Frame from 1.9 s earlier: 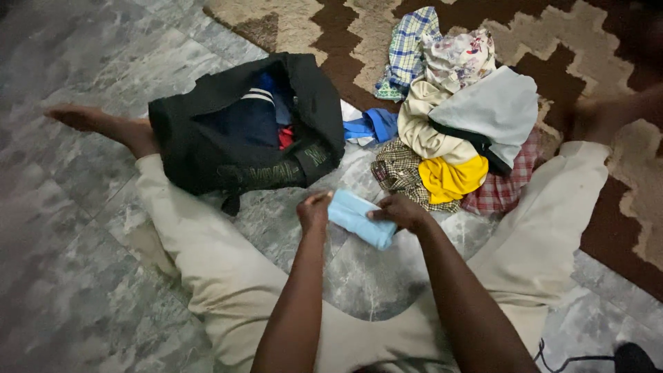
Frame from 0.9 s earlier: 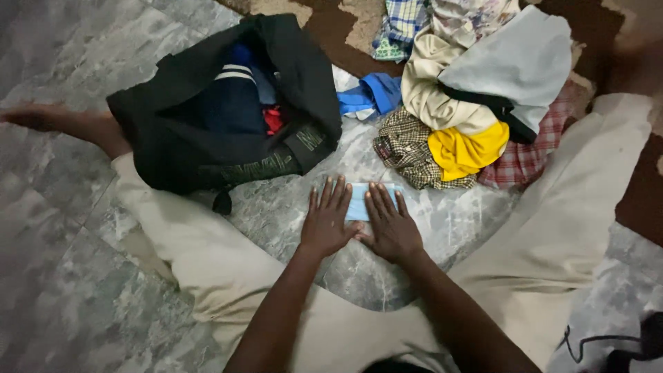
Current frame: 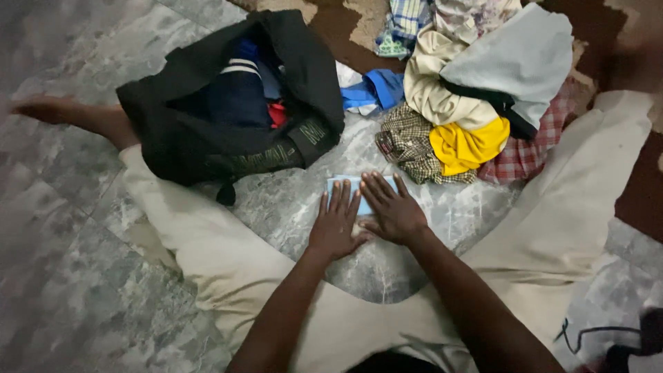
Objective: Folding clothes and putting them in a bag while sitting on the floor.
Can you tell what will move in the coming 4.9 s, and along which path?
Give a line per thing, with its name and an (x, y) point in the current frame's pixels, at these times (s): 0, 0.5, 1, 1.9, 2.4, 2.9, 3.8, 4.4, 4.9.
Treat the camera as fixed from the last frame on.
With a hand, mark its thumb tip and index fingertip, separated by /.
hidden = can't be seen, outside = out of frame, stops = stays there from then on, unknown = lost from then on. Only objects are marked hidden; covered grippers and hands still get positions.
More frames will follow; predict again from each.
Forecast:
light blue face mask: (363, 195) (366, 195) (366, 191) (361, 189) (351, 190) (352, 190) (343, 194) (341, 164) (354, 189)
left hand: (369, 237)/(356, 190) (372, 235)/(363, 190) (369, 229)/(359, 177) (339, 196)/(332, 177) (374, 211)/(376, 173) (355, 210)/(340, 171) (325, 192)/(313, 183) (308, 180)/(343, 192) (325, 166)/(350, 159)
right hand: (363, 224)/(365, 183) (363, 221)/(376, 177) (371, 222)/(388, 179) (407, 188)/(402, 171) (379, 220)/(380, 185) (358, 212)/(369, 175) (360, 180)/(379, 165) (344, 196)/(343, 174) (377, 227)/(364, 213)

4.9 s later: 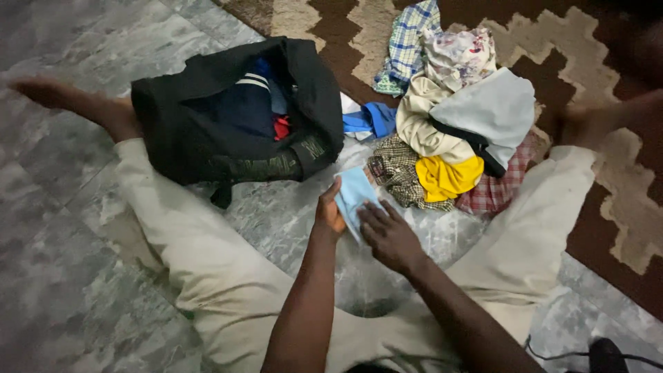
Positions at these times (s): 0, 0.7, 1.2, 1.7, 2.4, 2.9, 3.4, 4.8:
light blue face mask: (357, 201) (369, 197) (376, 201) (376, 202) (377, 205) (375, 203) (380, 204) (382, 200)
left hand: (332, 177)/(353, 174) (335, 181)/(328, 181) (346, 183)/(337, 188) (342, 188)/(336, 189) (338, 198)/(334, 201) (334, 200)/(333, 203) (368, 210)/(365, 177) (375, 208)/(373, 176)
right hand: (378, 238)/(367, 223) (398, 218)/(402, 210) (395, 218)/(397, 226) (404, 214)/(406, 216) (413, 217)/(417, 217) (372, 225)/(391, 194) (374, 227)/(394, 195) (368, 223)/(386, 189)

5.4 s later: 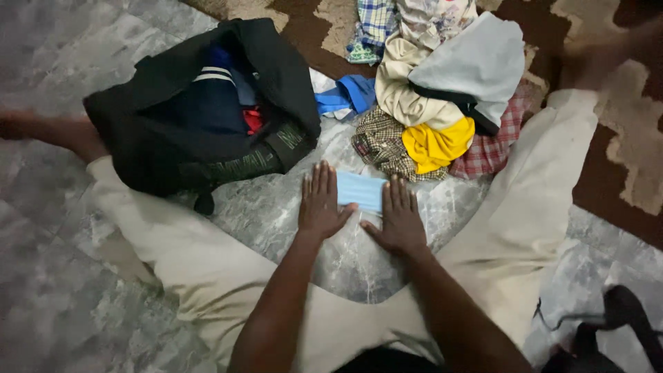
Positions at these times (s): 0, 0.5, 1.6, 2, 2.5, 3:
light blue face mask: (360, 192) (364, 197) (362, 191) (348, 160) (343, 199) (340, 198)
left hand: (358, 204)/(332, 166) (335, 188)/(315, 172) (330, 179)/(329, 174) (319, 169)/(321, 166) (316, 215)/(318, 195) (338, 228)/(323, 187)
right hand: (361, 223)/(389, 182) (388, 202)/(397, 185) (383, 186)/(379, 174) (374, 166)/(376, 160) (372, 214)/(366, 199) (349, 235)/(361, 190)

